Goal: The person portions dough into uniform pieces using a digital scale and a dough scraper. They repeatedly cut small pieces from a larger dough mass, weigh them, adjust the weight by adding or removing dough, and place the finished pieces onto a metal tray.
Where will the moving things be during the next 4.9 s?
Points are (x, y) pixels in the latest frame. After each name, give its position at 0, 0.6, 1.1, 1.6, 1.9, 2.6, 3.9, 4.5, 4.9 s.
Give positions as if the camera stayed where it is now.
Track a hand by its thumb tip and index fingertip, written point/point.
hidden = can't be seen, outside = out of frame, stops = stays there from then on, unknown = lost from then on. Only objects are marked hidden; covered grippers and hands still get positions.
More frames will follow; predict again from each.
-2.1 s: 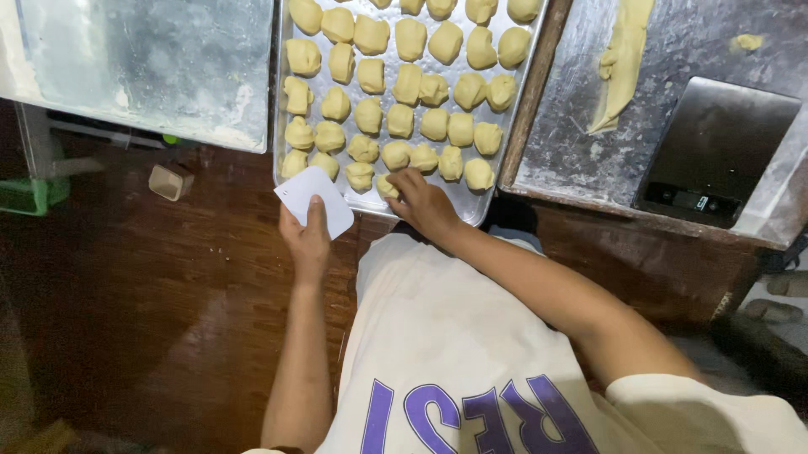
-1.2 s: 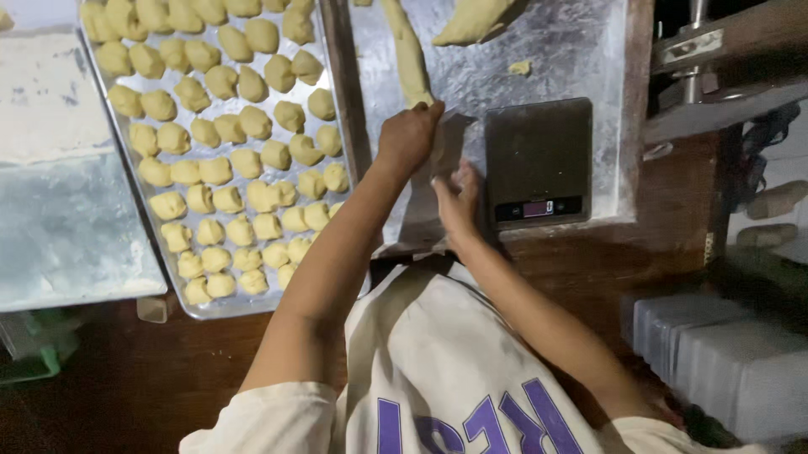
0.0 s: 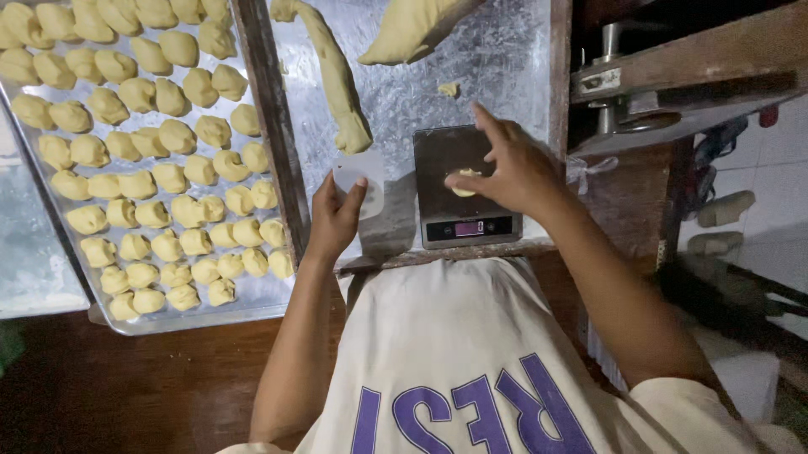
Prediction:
white plastic dough scraper: (360, 183) (424, 170) (445, 73) (386, 135) (356, 185) (357, 207) (149, 352) (180, 326) (175, 331)
yellow dough piece: (463, 184) (467, 184) (467, 184) (467, 184) (467, 184) (462, 185) (292, 274) (232, 297) (236, 293)
small dough scrap: (448, 90) (448, 90) (464, 100) (477, 178) hidden hidden hidden hidden hidden
left hand: (367, 180)/(365, 180) (430, 167)/(421, 172) (447, 77)/(437, 64) (391, 132)/(386, 128) (355, 180)/(354, 185) (360, 196)/(357, 200) (154, 341)/(141, 343) (176, 329)/(175, 323) (171, 331)/(170, 322)
right hand: (448, 185)/(474, 104) (504, 167)/(498, 145) (461, 100)/(460, 92) (469, 183)/(469, 171) (507, 154)/(518, 125) (453, 196)/(456, 185) (284, 288)/(278, 278) (213, 307)/(198, 304) (204, 322)/(194, 293)

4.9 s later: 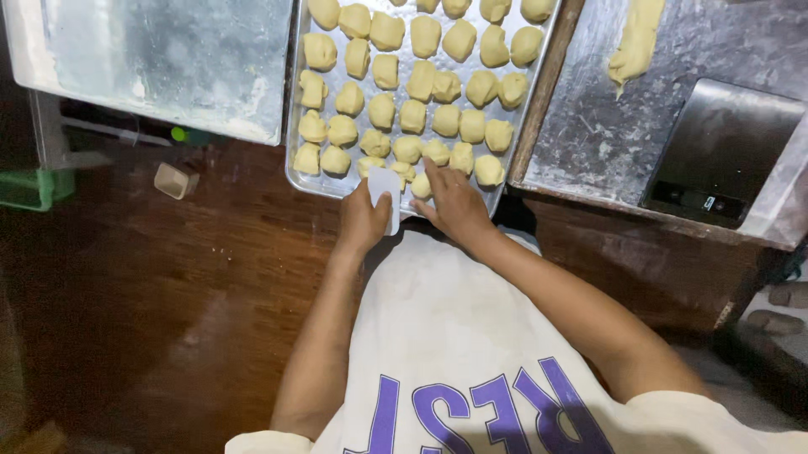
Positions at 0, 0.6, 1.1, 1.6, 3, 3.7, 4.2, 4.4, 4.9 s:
white plastic dough scraper: (385, 197) (537, 114) (662, 45) (649, 131) (793, 137) (783, 161) (686, 146) (684, 139) (723, 125)
yellow dough piece: hidden hidden hidden (751, 143) (794, 132) stops
left hand: (387, 195)/(378, 187) (541, 121)/(529, 119) (647, 35)/(664, 22) (666, 128)/(652, 124) (781, 151)/(769, 143) (765, 162)/(763, 158) (698, 146)/(674, 140) (701, 135)/(677, 135) (740, 119)/(708, 132)
right hand: (415, 198)/(425, 164) (598, 109)/(617, 96) (666, 55)/(665, 63) (728, 162)/(743, 137) (779, 161)/(784, 155) (753, 185)/(752, 188) outside outside outside

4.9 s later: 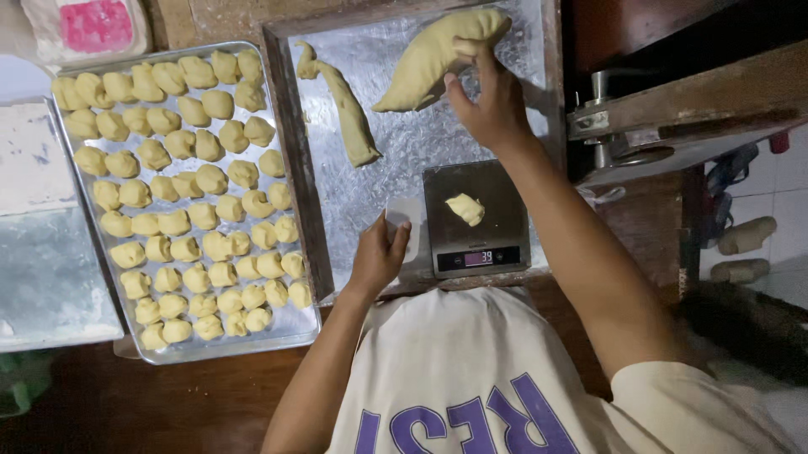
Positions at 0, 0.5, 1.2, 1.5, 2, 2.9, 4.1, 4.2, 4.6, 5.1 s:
white plastic dough scraper: (404, 228) (404, 222) (403, 226) (389, 244) (486, 210) (196, 377) (384, 142) (384, 154) (374, 255) (381, 230)
yellow dough piece: (466, 209) (466, 209) (466, 209) (466, 209) (496, 225) (270, 316) hidden hidden (287, 320) (287, 320)
left hand: (407, 224)/(402, 233) (408, 223)/(405, 227) (407, 227)/(401, 222) (399, 226)/(390, 222) (490, 223)/(474, 224) (193, 372)/(193, 364) (369, 147)/(379, 128) (372, 166)/(373, 140) (380, 254)/(377, 244) (382, 230)/(380, 225)
right hand: (451, 79)/(456, 44) (462, 102)/(466, 98) (511, 60)/(529, 54) (459, 121)/(471, 88) (499, 211)/(500, 206) (271, 341)/(260, 331) (378, 149)/(395, 150) (378, 161)/(395, 162) (466, 225)/(475, 202) (494, 185)/(496, 162)

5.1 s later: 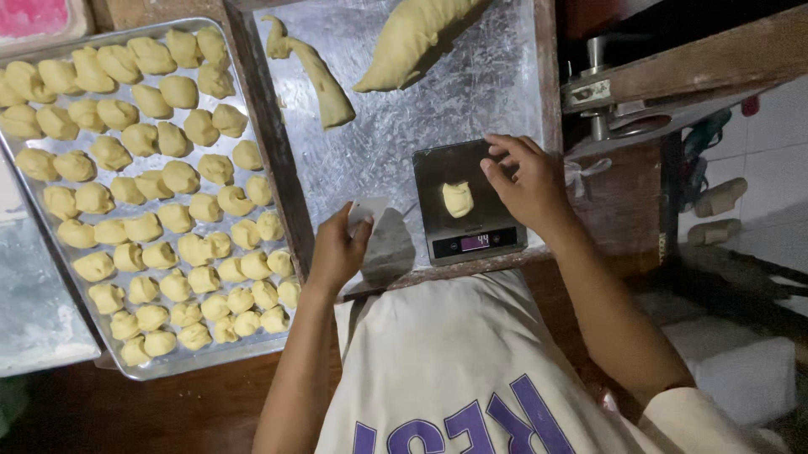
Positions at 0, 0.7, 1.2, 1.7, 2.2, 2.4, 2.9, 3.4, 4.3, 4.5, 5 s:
white plastic dough scraper: (367, 219) (469, 209) (410, 214) (385, 214) (468, 199) (441, 233) (218, 370) (181, 364) (241, 278) (289, 257) (344, 103)
yellow dough piece: (457, 198) (457, 198) (457, 198) (457, 198) (464, 216) (451, 245) (277, 334) (257, 330) hidden hidden hidden
left hand: (369, 220)/(366, 214) (455, 222)/(459, 209) (416, 217)/(410, 213) (391, 212)/(391, 216) (455, 197)/(450, 199) (444, 247)/(431, 248) (223, 361)/(223, 361) (190, 358)/(187, 356) (248, 272)/(247, 272) (294, 251)/(293, 250) (345, 115)/(338, 104)
right hand: (484, 166)/(486, 140) (472, 222)/(470, 217) (484, 161)/(490, 166) (393, 111)/(415, 54) (481, 197)/(480, 193) (457, 239)/(467, 224) (283, 343)/(277, 316) (282, 338)/(264, 319) (326, 115)/(334, 95) (328, 121)/(339, 103) (382, 153)/(388, 107)

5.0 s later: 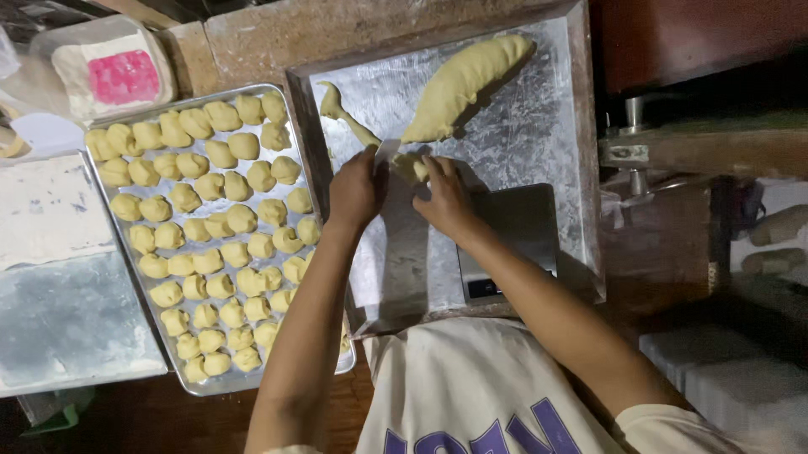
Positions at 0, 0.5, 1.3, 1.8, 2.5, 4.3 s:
white plastic dough scraper: (385, 156) (403, 213) (418, 264) (526, 242) (389, 266) (396, 264)
yellow dough piece: (414, 168) (443, 203) (497, 217) stops
left hand: (386, 168)/(379, 156) (408, 211)/(409, 210) (416, 276)/(408, 258) (510, 255)/(519, 240) (395, 267)/(391, 268) (401, 265)/(397, 261)
right hand: (419, 199)/(426, 156) (440, 222)/(440, 189) (555, 268)/(556, 247) (529, 256)/(528, 254) (465, 144)/(483, 124) (424, 127)/(432, 110)

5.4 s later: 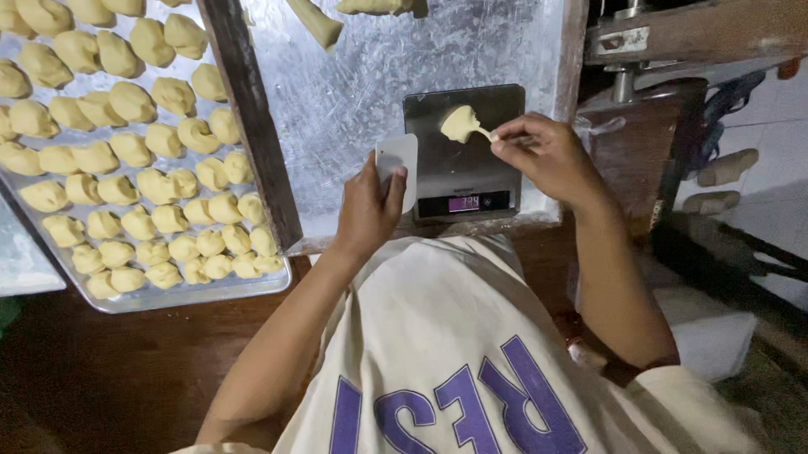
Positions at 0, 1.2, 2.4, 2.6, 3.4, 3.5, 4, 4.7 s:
white plastic dough scraper: (396, 170) (352, 153) (155, 334) (122, 368) (89, 323) (81, 335) (74, 370) (54, 358)
yellow dough piece: (460, 122) (460, 122) (232, 266) (159, 316) (109, 331) (94, 330) (72, 326) (19, 356)
left hand: (406, 172)/(389, 156) (361, 152)/(352, 147) (147, 329)/(143, 321) (106, 359)/(102, 353) (78, 320)/(73, 308) (70, 335)/(70, 321) (66, 370)/(71, 357) (44, 357)/(50, 347)
right hand: (494, 151)/(493, 137) (413, 27)/outside (237, 294)/(223, 248) (158, 334)/(132, 295) (113, 333)/(110, 317) (101, 332)/(97, 320) (94, 328)/(80, 313) (75, 375)/(53, 341)

